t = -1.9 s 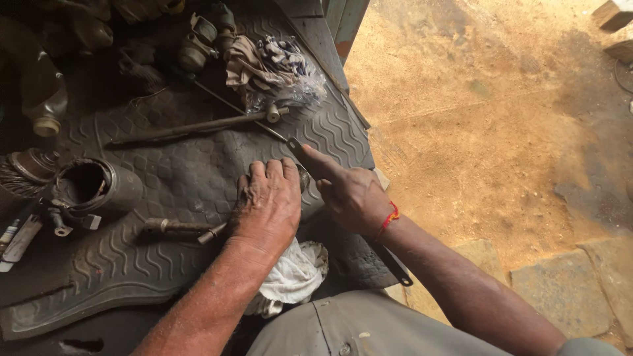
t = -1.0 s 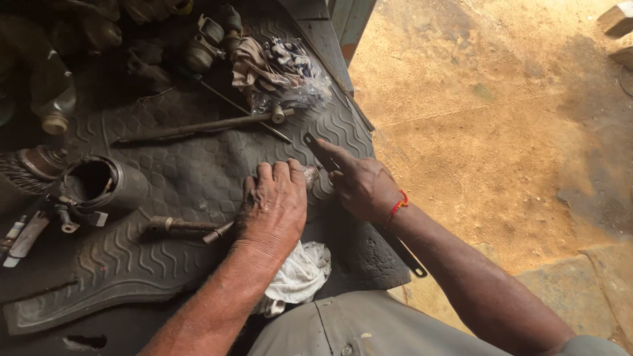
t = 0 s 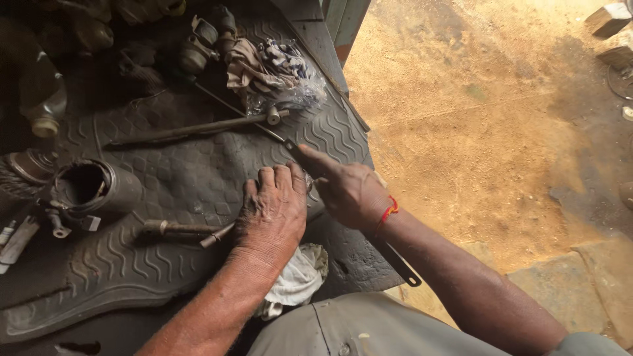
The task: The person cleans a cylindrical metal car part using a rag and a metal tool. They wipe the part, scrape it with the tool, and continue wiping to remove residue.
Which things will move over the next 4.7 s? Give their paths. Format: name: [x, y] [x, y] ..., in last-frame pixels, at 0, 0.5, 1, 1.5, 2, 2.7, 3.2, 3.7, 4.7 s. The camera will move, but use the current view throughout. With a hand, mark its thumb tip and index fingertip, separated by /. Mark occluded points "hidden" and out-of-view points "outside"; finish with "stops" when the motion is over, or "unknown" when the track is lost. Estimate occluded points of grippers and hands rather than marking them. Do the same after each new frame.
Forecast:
flat metal hacksaw blade: [352, 213] [368, 206] [348, 211] [353, 209] [362, 209] [349, 215] [353, 213] [367, 210] [353, 210]
left hand: [293, 195]/[288, 158] [299, 206]/[288, 156] [300, 202]/[281, 172] [293, 200]/[282, 170] [286, 197]/[282, 170] [289, 194]/[285, 163] [290, 196]/[287, 164] [292, 193]/[289, 164] [296, 204]/[277, 171]
right hand: [325, 182]/[310, 141] [342, 172]/[338, 131] [320, 183]/[311, 140] [320, 176]/[305, 136] [330, 179]/[319, 141] [320, 185]/[308, 143] [324, 181]/[310, 142] [334, 180]/[319, 141] [328, 184]/[320, 143]

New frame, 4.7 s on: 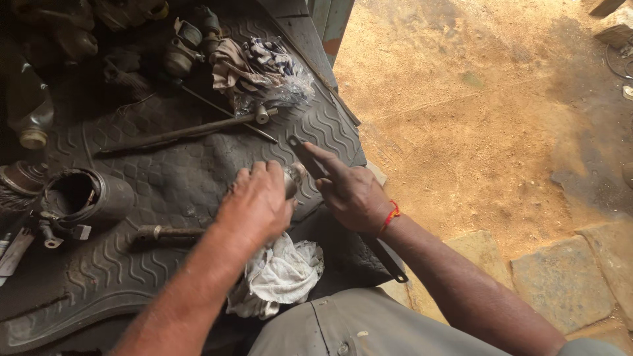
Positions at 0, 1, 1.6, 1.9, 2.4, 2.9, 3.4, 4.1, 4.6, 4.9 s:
left hand: [292, 205]/[271, 173] [290, 200]/[273, 176] [293, 203]/[275, 175] [280, 194]/[276, 168] [279, 196]/[275, 174] [300, 213]/[278, 165] [295, 210]/[272, 179] [296, 205]/[276, 174] [287, 195]/[276, 172] [285, 195]/[277, 173]
right hand: [322, 184]/[312, 143] [317, 177]/[302, 138] [321, 172]/[307, 131] [312, 179]/[298, 138] [323, 177]/[310, 137] [335, 178]/[328, 139] [332, 184]/[325, 138] [328, 180]/[314, 137] [323, 188]/[305, 145] [329, 178]/[315, 138]

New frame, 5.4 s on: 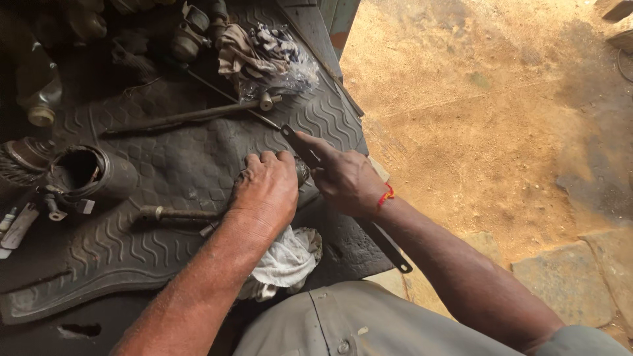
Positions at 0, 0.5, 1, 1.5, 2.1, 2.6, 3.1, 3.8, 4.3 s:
flat metal hacksaw blade: [346, 199] [361, 196] [391, 205] [384, 186] [387, 185] [377, 184] [378, 227] [342, 212] [362, 204]
motor armature with shaft: [274, 184] [279, 184] [277, 178] [275, 175] [275, 175] [268, 167] stops
left hand: [283, 188]/[276, 162] [304, 200]/[281, 157] [290, 194]/[280, 150] [306, 188]/[282, 154] [304, 190]/[277, 154] [295, 191]/[270, 147] [294, 195]/[272, 147] [300, 184]/[278, 132] [301, 178]/[279, 156]
right hand: [323, 174]/[309, 132] [341, 172]/[336, 130] [367, 173]/[358, 142] [352, 178]/[343, 152] [332, 173]/[312, 145] [329, 166]/[319, 136] [328, 204]/[323, 173] [316, 179]/[309, 146] [329, 169]/[321, 142]

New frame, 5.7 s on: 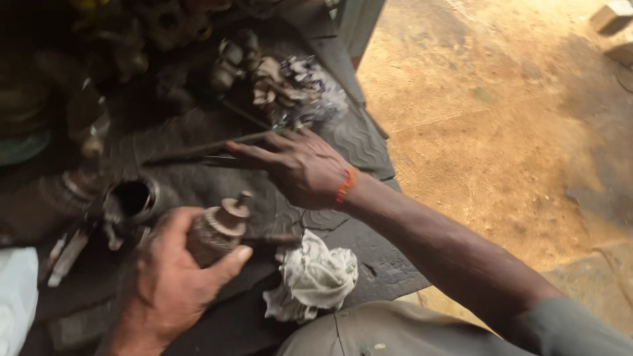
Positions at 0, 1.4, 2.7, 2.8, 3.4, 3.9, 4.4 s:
flat metal hacksaw blade: [277, 164] [260, 159] stops
motor armature with shaft: [211, 237] [315, 210] [302, 218] [301, 219] [316, 222] [302, 222] [321, 213]
stained white rag: [314, 277] [344, 226] [328, 236] [326, 236] [372, 217] [338, 235] [333, 280]
left hand: [242, 252]/[201, 221] [335, 232]/[321, 206] [333, 245]/[333, 213] [341, 240]/[333, 200] [314, 233]/[319, 209] [307, 211]/[319, 201] [353, 227]/[343, 218]
right hand: [272, 173]/[234, 141] [372, 227]/[358, 201] [352, 225]/[346, 200] [354, 221]/[348, 197] [408, 167]/[386, 165] [347, 236]/[352, 196] [350, 267]/[324, 242]

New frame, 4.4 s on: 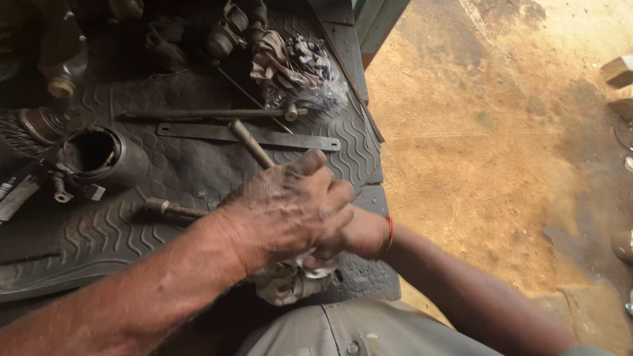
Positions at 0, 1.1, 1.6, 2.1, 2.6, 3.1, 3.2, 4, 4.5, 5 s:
motor armature with shaft: [295, 203] [290, 174] [238, 147] [256, 155] [235, 153] [232, 151] [217, 141] [227, 140] [226, 140] [226, 153]
stained white rag: [295, 273] [330, 195] [339, 178] [292, 198] [332, 192] [274, 224] [300, 217] [314, 202] [313, 201] [315, 230]
left hand: [324, 223]/[317, 212] [313, 198]/[292, 169] [249, 141]/[238, 128] [246, 135]/[255, 139] [219, 131]/[237, 137] [209, 124]/[239, 135] [206, 124]/[216, 133] [250, 171]/[232, 127] [244, 171]/[225, 118] [122, 170]/[55, 127]
right hand: [313, 263]/[294, 233] [358, 176]/[346, 159] [408, 139]/[389, 109] [289, 199]/[280, 182] [350, 162]/[339, 137] [306, 230]/[275, 204] [318, 216]/[303, 186] [335, 218]/[321, 185] [330, 212]/[323, 183] [326, 210]/[320, 183]

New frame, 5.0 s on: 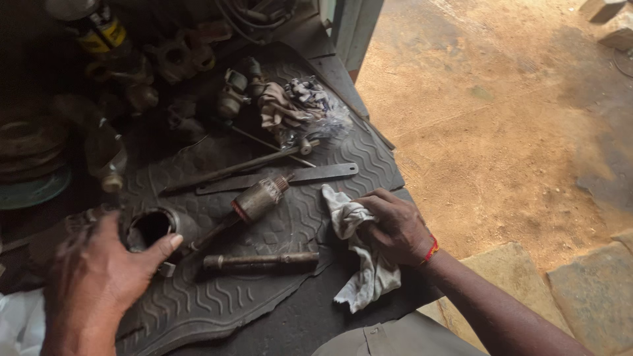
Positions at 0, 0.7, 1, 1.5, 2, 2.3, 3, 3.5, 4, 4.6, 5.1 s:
stained white rag: [361, 247] [374, 241] [439, 247] [437, 254] [417, 246] [421, 247] [422, 241] [379, 244] [376, 263] [374, 253] [375, 255]
hollow cylindrical metal motor housing: [160, 232] [251, 213] [347, 220] [348, 226] [344, 220] [340, 227] [356, 217] [352, 224] [351, 223] [355, 221] [350, 218]
left hand: [173, 241]/[107, 220] [279, 241]/[230, 182] [348, 227]/[352, 179] [347, 267]/[253, 230] [370, 230]/[276, 196] [358, 259]/[263, 235] [370, 221]/[368, 186] [369, 227]/[365, 190] [371, 230]/[364, 191] [368, 226]/[372, 191] [371, 225]/[371, 189]
right hand: [366, 226]/[352, 202] [391, 200]/[380, 191] [527, 199]/[506, 191] [513, 205]/[488, 194] [482, 200]/[451, 184] [486, 197]/[460, 183] [507, 184]/[477, 178] [392, 281]/[376, 212] [379, 273]/[364, 244] [392, 246]/[389, 226] [394, 239]/[385, 226]

